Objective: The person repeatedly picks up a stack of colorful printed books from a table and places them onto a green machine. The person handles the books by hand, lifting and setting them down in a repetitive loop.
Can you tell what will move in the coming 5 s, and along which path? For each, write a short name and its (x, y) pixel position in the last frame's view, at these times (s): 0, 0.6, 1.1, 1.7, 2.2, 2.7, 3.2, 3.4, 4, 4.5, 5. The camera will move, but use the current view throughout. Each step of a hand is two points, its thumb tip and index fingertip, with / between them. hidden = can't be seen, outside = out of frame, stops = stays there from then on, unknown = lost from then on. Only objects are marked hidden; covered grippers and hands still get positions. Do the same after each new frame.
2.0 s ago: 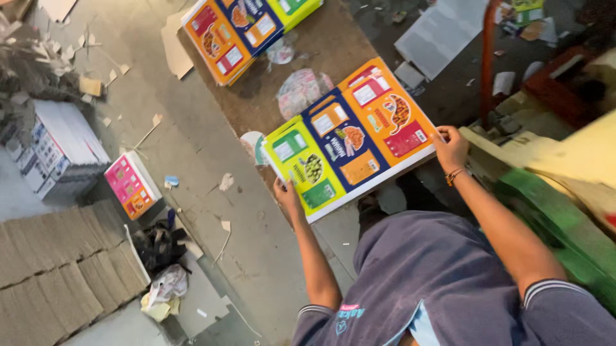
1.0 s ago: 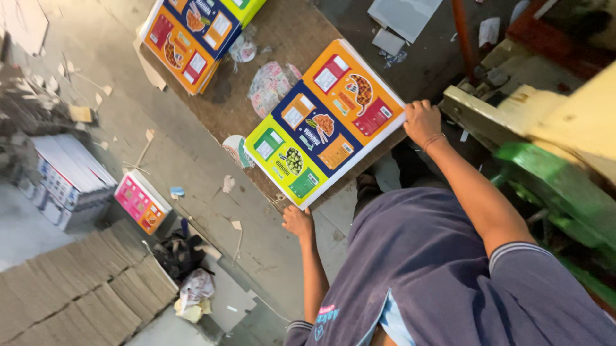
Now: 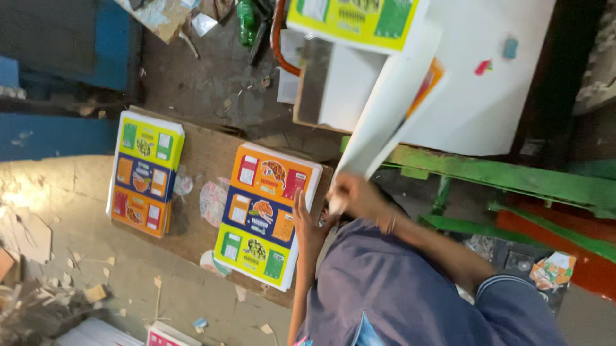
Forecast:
colorful printed sheet: (393, 111) (266, 204) (258, 222) (255, 216) (261, 214) (258, 213) (258, 212) (261, 212) (252, 218) (252, 218) hidden
colorful printed sheet: hidden hidden hidden hidden hidden hidden hidden hidden hidden (324, 104) (275, 201)
left hand: (331, 216)/(304, 197) (289, 276)/(287, 271) (287, 279)/(288, 273) (268, 277)/(264, 280) (300, 273)/(278, 282) (288, 270)/(275, 281) (286, 268)/(273, 279) (290, 273)/(270, 282) (323, 192)/(315, 191) (294, 173)/(290, 168) (239, 266)/(229, 268)
right hand: (337, 186)/(343, 182) (300, 204)/(298, 186) (301, 149)/(307, 152) (304, 164)/(304, 159) (327, 185)/(313, 157) (315, 177)/(307, 163) (305, 168)/(301, 161) (318, 181)/(310, 160) (483, 115)/(490, 84) (355, 164)/(347, 160) (312, 166)/(315, 154)

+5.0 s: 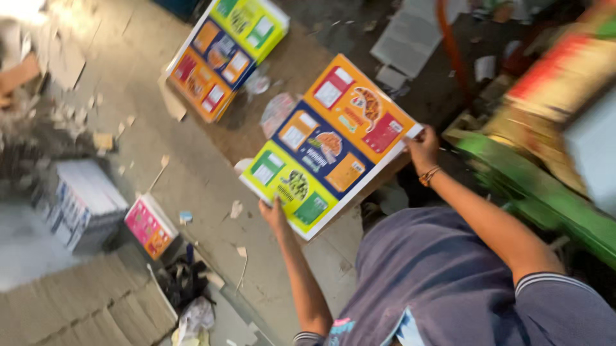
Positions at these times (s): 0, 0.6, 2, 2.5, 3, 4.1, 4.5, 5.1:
colorful printed sheet: (330, 148) (333, 153) (286, 158) (286, 158) hidden hidden hidden hidden
colorful printed sheet: hidden hidden (371, 65) (335, 169) (324, 154) (335, 154) (335, 154) hidden
colorful printed sheet: hidden hidden outside hidden hidden outside (374, 84) (318, 149)
left hand: (275, 189)/(264, 186) (293, 190)/(272, 180) (348, 149)/(342, 139) (279, 197)/(265, 185) (257, 175)/(237, 171) (427, 160)/(428, 151) (340, 149)/(333, 141) (275, 182)/(256, 174)
right hand: (403, 133)/(413, 123) (403, 141)/(415, 127) (425, 170)/(428, 155) (407, 136)/(405, 135) (394, 130)/(402, 117) outside (432, 168)/(417, 159) (383, 134)/(399, 114)

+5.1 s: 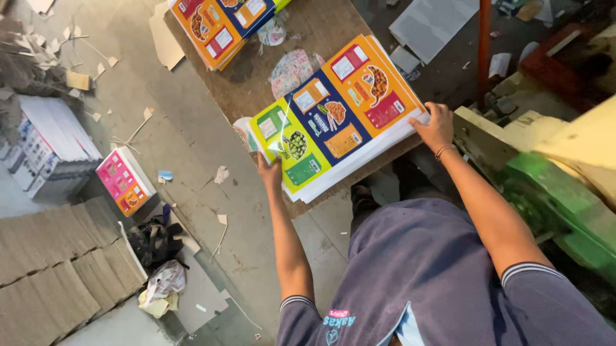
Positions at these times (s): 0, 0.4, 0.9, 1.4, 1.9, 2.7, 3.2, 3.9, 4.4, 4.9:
colorful printed sheet: hidden hidden hidden outside (391, 117) (335, 120) (337, 119) (337, 119) (337, 119) hidden
colorful printed sheet: hidden hidden hidden hidden outside hidden hidden (544, 85) (349, 125) (334, 117)
left hand: (279, 149)/(259, 139) (287, 155)/(274, 144) (313, 150)/(295, 143) (463, 126)/(455, 105) (303, 134)/(296, 124) (277, 146)/(258, 141) (351, 149)/(340, 134) (442, 112)/(438, 101) (273, 140)/(260, 133) (277, 137)/(253, 135)
right hand: (404, 113)/(425, 93) (403, 123)/(420, 98) (456, 163)/(459, 141) outside (491, 129)/(469, 133) (416, 110)/(422, 110) (448, 146)/(451, 144) (503, 124)/(499, 124) (438, 119)/(441, 120) (408, 110)/(419, 99)

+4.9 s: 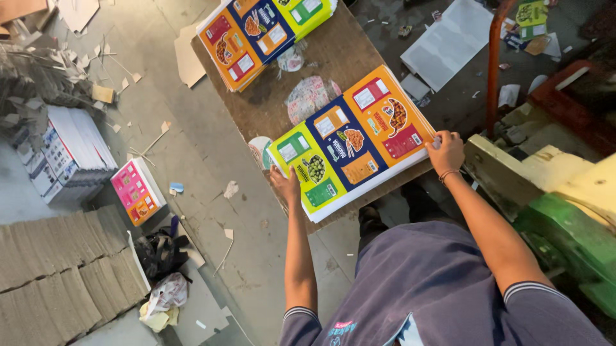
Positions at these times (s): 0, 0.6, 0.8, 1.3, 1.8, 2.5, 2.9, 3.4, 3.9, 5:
colorful printed sheet: hidden hidden hidden outside (385, 141) (346, 139) (349, 142) (349, 142) (349, 142) hidden
colorful printed sheet: hidden hidden hidden hidden outside hidden hidden hidden outside (377, 130)
left hand: (291, 159)/(268, 156) (402, 168)/(395, 151) (433, 166)/(432, 147) (475, 161)/(473, 143) (311, 168)/(307, 159) (299, 176)/(283, 169) (341, 175)/(324, 167) (435, 169)/(441, 156) (418, 128)/(416, 114) (294, 175)/(274, 168)
right hand: (423, 138)/(434, 128) (456, 182)/(464, 172) (550, 234)/(576, 221) (574, 140)/(605, 139) (489, 172)/(478, 173) (426, 138)/(445, 125) (456, 152)/(461, 146) outside (469, 139)/(454, 132) (418, 130)/(427, 120)

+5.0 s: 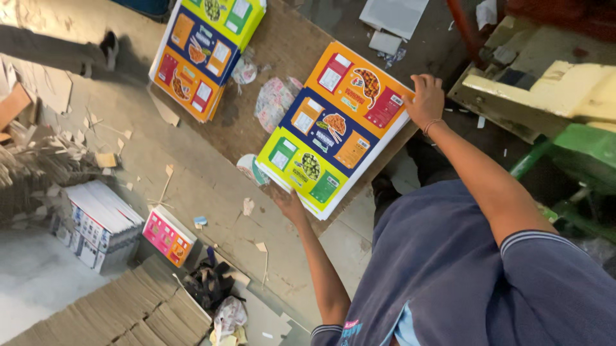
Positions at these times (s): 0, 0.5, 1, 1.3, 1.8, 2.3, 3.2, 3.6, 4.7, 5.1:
colorful printed sheet: (333, 130) (357, 126) outside outside outside outside hidden hidden hidden hidden
colorful printed sheet: hidden hidden outside outside (323, 61) (349, 146) (332, 134) (331, 132) (325, 133) (325, 133)
left hand: (292, 183)/(270, 183) (300, 177)/(280, 177) (434, 120)/(429, 106) (418, 107)/(415, 96) (323, 193)/(315, 181) (311, 193)/(300, 187) (344, 209)/(308, 200) (332, 204)/(298, 195) (344, 190)/(314, 182) (412, 137)/(398, 106)
right hand: (398, 93)/(404, 79) (435, 99)/(441, 80) outside outside (342, 173)/(336, 158) (333, 199)/(325, 180) (408, 129)/(408, 90) (403, 123)/(408, 96) (422, 129)/(436, 106) (451, 171)/(459, 148)

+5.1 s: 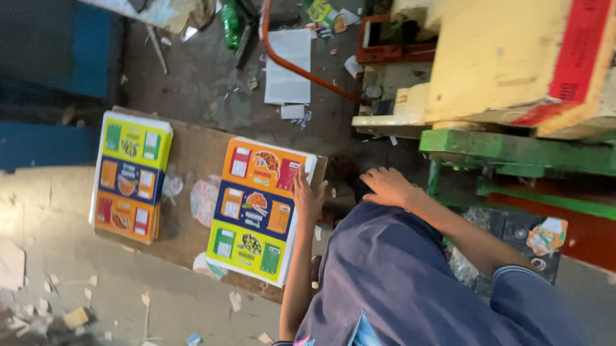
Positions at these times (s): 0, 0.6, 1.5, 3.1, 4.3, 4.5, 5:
colorful printed sheet: hidden (495, 16) (249, 207) (259, 207) hidden hidden hidden
colorful printed sheet: hidden hidden hidden (460, 37) (252, 213) (253, 211) (259, 213)
left hand: (325, 184)/(301, 166) (314, 182)/(298, 167) (232, 255)/(219, 260) (319, 171)/(312, 161) (247, 265)/(229, 276) (249, 264)/(231, 275) (294, 214)/(274, 211)

